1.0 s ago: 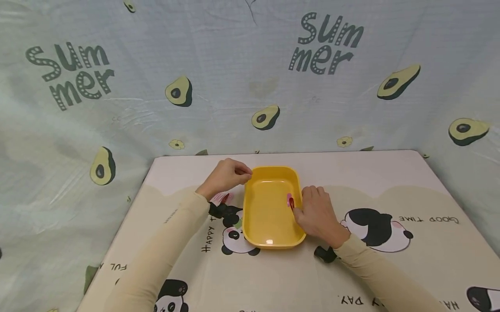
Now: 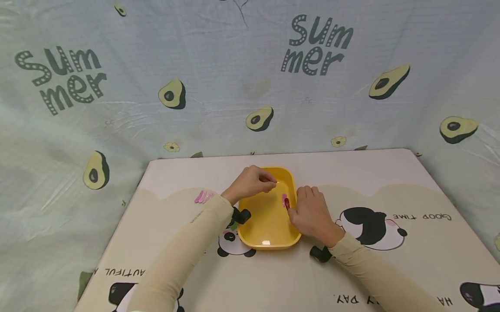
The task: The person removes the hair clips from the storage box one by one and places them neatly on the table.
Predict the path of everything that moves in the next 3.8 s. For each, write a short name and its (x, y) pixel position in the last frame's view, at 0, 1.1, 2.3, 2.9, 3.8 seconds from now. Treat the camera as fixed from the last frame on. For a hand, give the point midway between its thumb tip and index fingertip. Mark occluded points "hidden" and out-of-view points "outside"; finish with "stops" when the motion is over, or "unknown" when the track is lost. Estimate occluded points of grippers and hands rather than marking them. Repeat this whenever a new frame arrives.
left hand: (273, 185) (282, 194) (284, 197) (286, 204) (286, 204)

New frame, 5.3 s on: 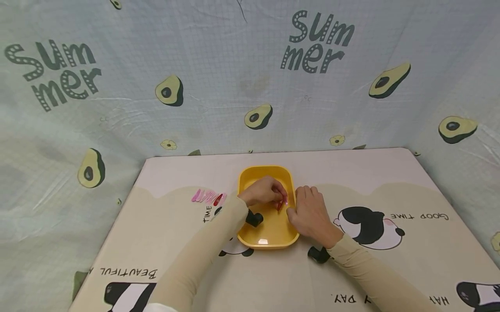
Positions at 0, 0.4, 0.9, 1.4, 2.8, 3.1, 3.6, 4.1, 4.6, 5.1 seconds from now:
red hair clip: (280, 205) (275, 200) (267, 195) (257, 190) (217, 185) (206, 186) (195, 190) (191, 193) stops
left hand: (281, 199) (277, 195) (268, 190) (257, 185) (217, 179) (206, 180) (195, 183) (191, 187) stops

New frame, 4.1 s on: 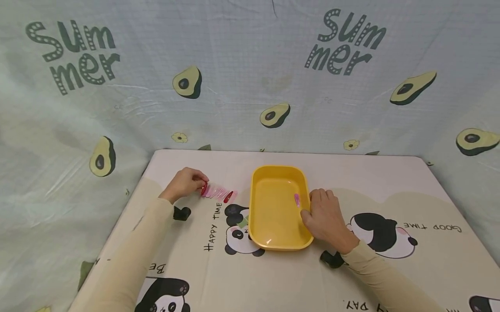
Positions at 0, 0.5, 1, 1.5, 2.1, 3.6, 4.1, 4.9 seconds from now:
left hand: (202, 183) (201, 183) (202, 183) (200, 182) (196, 179) (241, 174) (260, 174) (284, 185)

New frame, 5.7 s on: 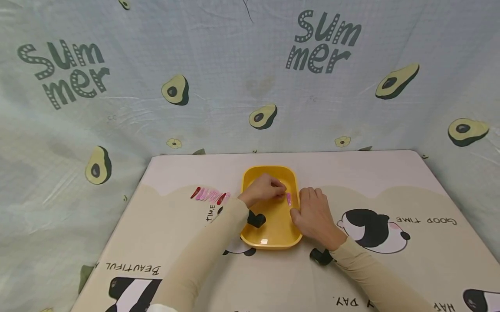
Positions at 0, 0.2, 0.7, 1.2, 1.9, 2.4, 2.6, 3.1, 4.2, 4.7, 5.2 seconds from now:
pink hair clip: (289, 199) (289, 199) (289, 199) (290, 199) (291, 199) (286, 192) (284, 190) (279, 185) (252, 176) (233, 174) (216, 172)
left hand: (282, 191) (282, 192) (284, 194) (289, 195) (287, 194) (284, 188) (281, 187) (276, 183) (249, 174) (231, 170) (213, 169)

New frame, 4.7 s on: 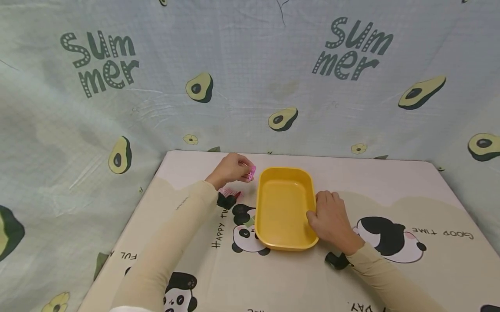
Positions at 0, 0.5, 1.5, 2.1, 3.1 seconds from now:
pink hair clip: (252, 173) (234, 171) (210, 183) (206, 187) (206, 187)
left hand: (250, 170) (232, 167) (207, 180) (203, 183) (204, 183)

